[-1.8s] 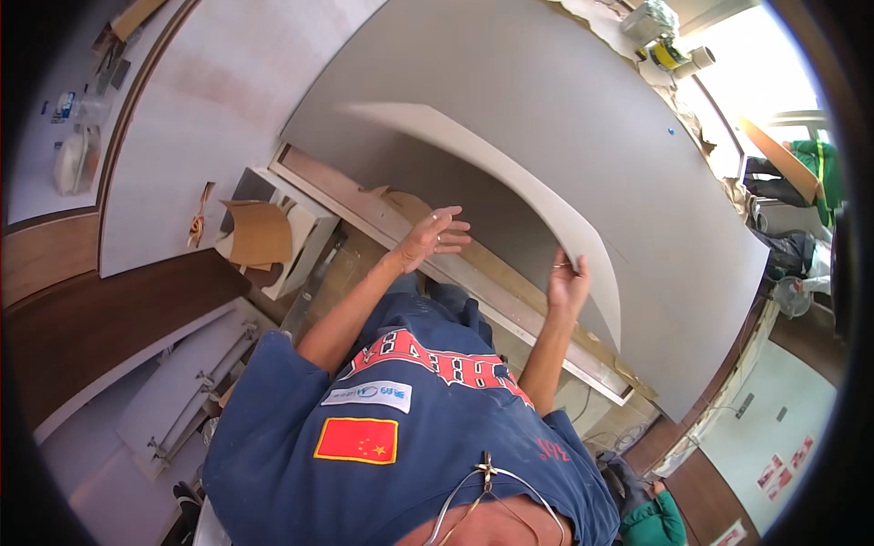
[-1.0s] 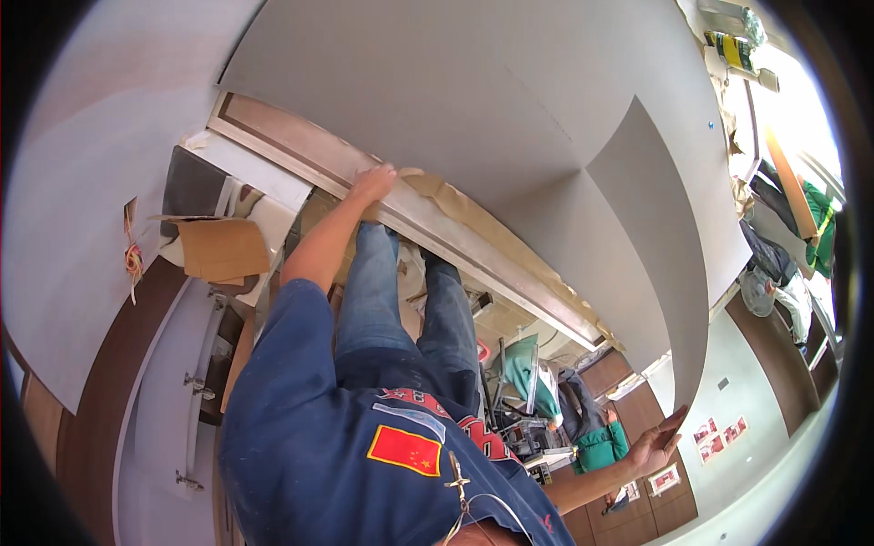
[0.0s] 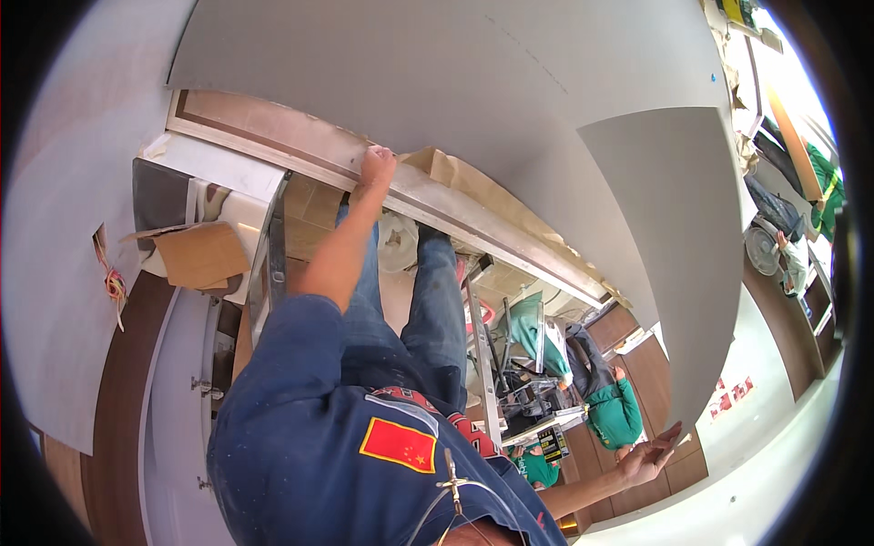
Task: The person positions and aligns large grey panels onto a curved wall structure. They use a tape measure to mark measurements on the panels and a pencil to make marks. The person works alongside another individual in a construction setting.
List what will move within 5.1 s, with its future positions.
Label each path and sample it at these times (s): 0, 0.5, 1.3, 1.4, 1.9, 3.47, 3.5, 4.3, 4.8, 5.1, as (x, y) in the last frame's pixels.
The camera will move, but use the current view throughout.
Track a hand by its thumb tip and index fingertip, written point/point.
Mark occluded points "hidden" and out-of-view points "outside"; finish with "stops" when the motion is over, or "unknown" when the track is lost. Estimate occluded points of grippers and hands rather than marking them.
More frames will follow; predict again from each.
small grey laminate sheet: (679, 239) (653, 251) (654, 246) (650, 244) (654, 238) (578, 461) (575, 462) (610, 456) (639, 444) (647, 453)
large grey laminate sheet: (505, 82) (505, 82) (505, 82) (505, 82) (539, 98) (670, 214) (671, 221) (667, 204) (681, 218) (688, 225)
crumpled brown paper: (464, 184) (442, 173) (441, 187) (466, 208) stops
left hand: (385, 148)/(379, 150) (397, 149)/(383, 148) (383, 149)/(383, 149) (386, 148)/(386, 151) (412, 143)/(412, 145) (463, 73)/(464, 77) (465, 75)/(465, 79) (429, 79)/(435, 88) (408, 107)/(425, 107) (421, 100)/(437, 98)
right hand: (670, 450)/(679, 428) (664, 450)/(673, 431) (656, 439)/(662, 420) (656, 437)/(663, 417) (668, 416)/(674, 399) (594, 472)/(602, 452) (592, 474)/(600, 455) (618, 461)/(627, 440) (624, 458)/(631, 436) (628, 469)/(636, 448)

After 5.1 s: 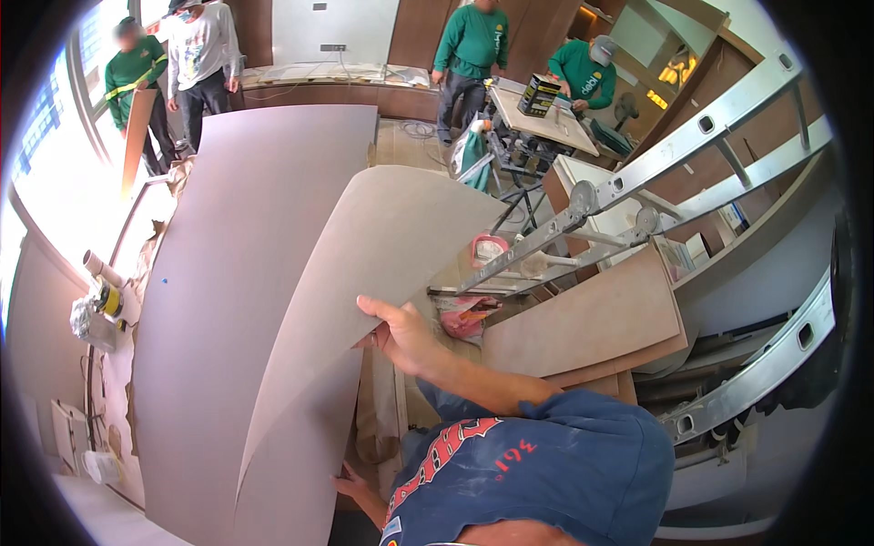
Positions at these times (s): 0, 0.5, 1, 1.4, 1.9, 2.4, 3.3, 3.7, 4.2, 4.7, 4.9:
small grey laminate sheet: (339, 287) (276, 269) (285, 224) (376, 280) (477, 246) (468, 309) (427, 403) (396, 430) (408, 404) (395, 439) (399, 428)
large grey laminate sheet: (246, 280) (179, 321) (298, 381) (205, 321) (257, 302) (256, 299) (246, 300) (253, 303) (254, 280) (238, 371) (254, 365)
left hand: (331, 473)/(327, 462) (311, 465)/(306, 459) (293, 465)/(288, 459) (294, 461)/(290, 453) (287, 453)/(282, 443) (247, 438)/(251, 426) (232, 422)/(239, 419) (232, 421)/(234, 415) (243, 432)/(242, 422) (268, 427)/(262, 426) (273, 433)/(267, 431)
right hand: (364, 298)/(352, 288) (276, 301)/(254, 298) (323, 214)/(282, 226) (479, 118)/(448, 119) (528, 190)/(513, 173) (494, 284)/(483, 282) (511, 378)/(501, 369) (474, 411)/(465, 405) (470, 415)/(460, 408) (479, 404)/(470, 405) (481, 408)/(474, 407)

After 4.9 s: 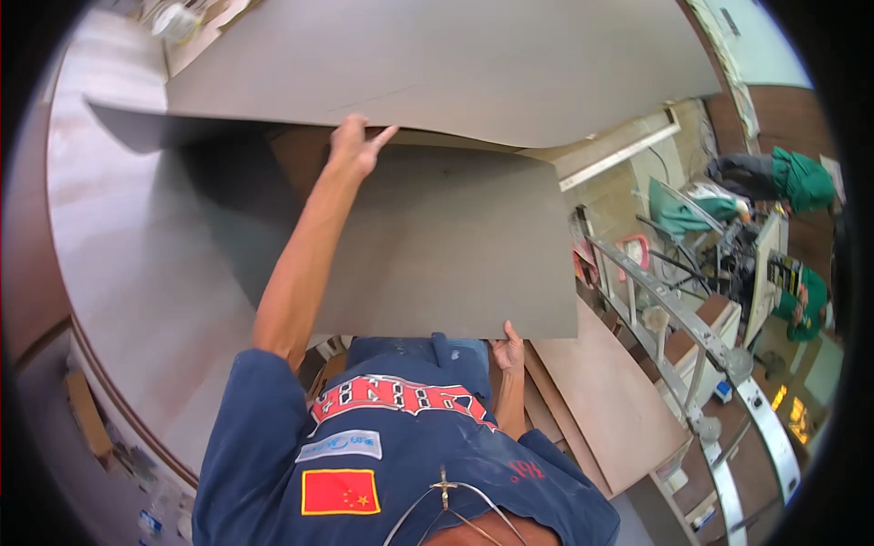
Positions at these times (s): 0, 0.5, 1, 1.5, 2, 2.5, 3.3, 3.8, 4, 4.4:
small grey laminate sheet: (444, 246) (476, 244) (437, 246) (448, 246) (427, 248) (410, 256) (398, 240) (341, 243) (331, 232) (311, 235)
large grey laminate sheet: (423, 61) (499, 52) (438, 53) (442, 68) (407, 76) (399, 78) (373, 87) (368, 89) (353, 86) (332, 97)
left hand: (367, 119)/(363, 112) (344, 144)/(352, 133) (337, 138)/(342, 132) (337, 132)/(345, 129) (349, 141)/(355, 140) (349, 148)/(348, 151) (353, 162)/(355, 168) (352, 167)/(360, 171) (354, 157)/(362, 159) (359, 163)/(363, 169)
right hand: (506, 323)/(502, 314) (511, 304)/(508, 293) (489, 312)/(493, 304) (500, 314)/(503, 306) (501, 310)/(492, 304) (482, 301)/(469, 296) (439, 277)/(431, 275) (407, 267)/(401, 262) (393, 249)/(388, 244) (394, 231)/(388, 230)

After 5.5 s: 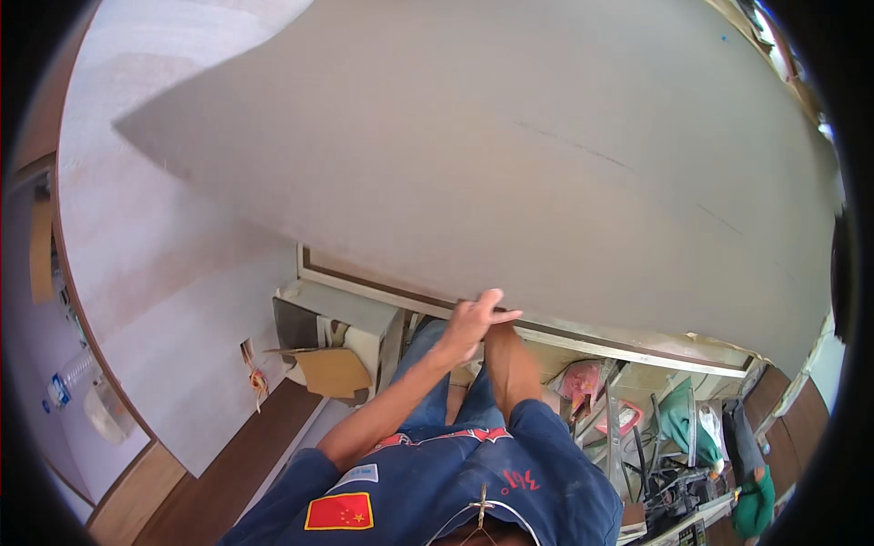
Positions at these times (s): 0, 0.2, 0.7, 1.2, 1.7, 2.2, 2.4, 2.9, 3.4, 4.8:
small grey laminate sheet: hidden hidden hidden hidden hidden (284, 220) (284, 220) (347, 165) (318, 175) hidden
large grey laminate sheet: (546, 157) (545, 144) (598, 151) (593, 155) (563, 135) (599, 120) (620, 88) (634, 56) (594, 110) (630, 132)
left hand: (496, 296)/(500, 305) (467, 293)/(474, 304) (445, 280)/(454, 279) (455, 278)/(460, 279) (476, 286)/(482, 281) (535, 301)/(535, 280) (537, 313)/(539, 280) (358, 211)/(366, 217) (343, 208)/(346, 212) (345, 251)/(342, 254)
right hand: (484, 263)/(474, 258) (512, 298)/(503, 292) (571, 304)/(565, 305) (576, 310)/(576, 313) (594, 312)/(591, 315) (486, 296)/(512, 240) (438, 257)/(421, 214) (473, 277)/(469, 264) (447, 294)/(414, 252) (443, 310)/(450, 280)

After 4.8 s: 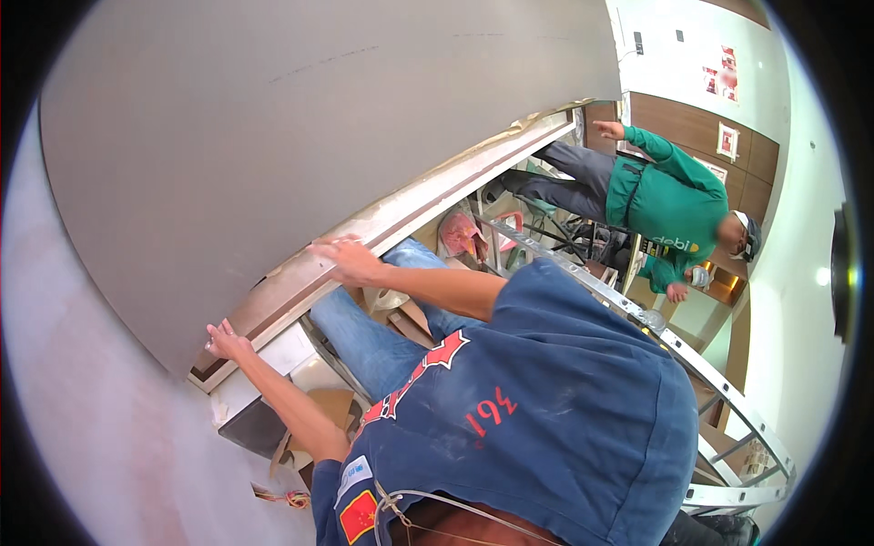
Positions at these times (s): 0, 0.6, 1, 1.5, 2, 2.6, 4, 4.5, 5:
left hand: (209, 325)/(209, 333) (207, 327)/(206, 340) (230, 305)/(216, 303) (364, 217)/(358, 206) (380, 244)/(375, 235) (415, 238)/(410, 230) (403, 231)/(399, 222) (419, 234)/(414, 225) (409, 230)/(403, 219)
right hand: (331, 276)/(313, 248) (409, 261)/(414, 236) (406, 251)/(411, 228) outside outside outside outside outside outside

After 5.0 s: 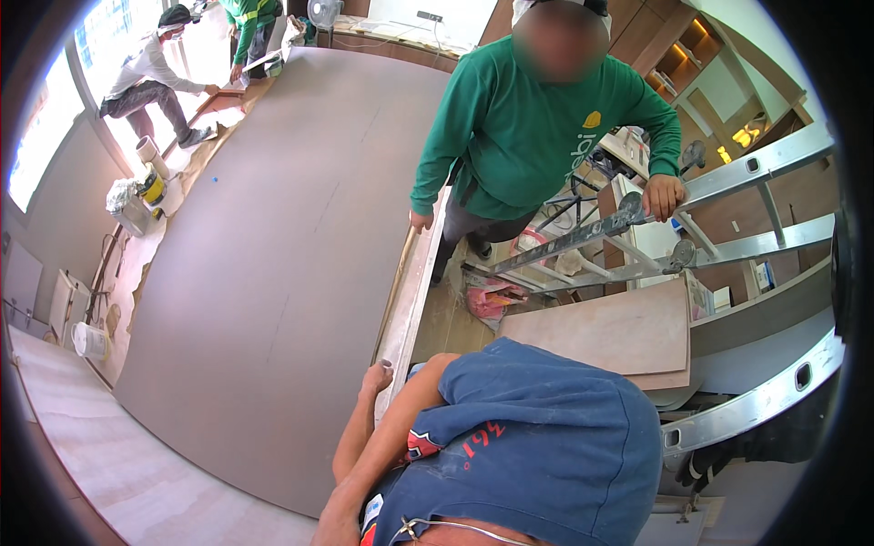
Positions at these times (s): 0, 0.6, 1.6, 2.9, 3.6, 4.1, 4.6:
left hand: (392, 371)/(389, 365) (392, 373)/(391, 369) (394, 382)/(393, 374) (347, 408)/(345, 404) (351, 415)/(348, 410) (361, 419)/(360, 414) (353, 428)/(351, 424)
right hand: outside outside outside (309, 542)/(310, 529) outside/(334, 541) outside/(349, 545) outside

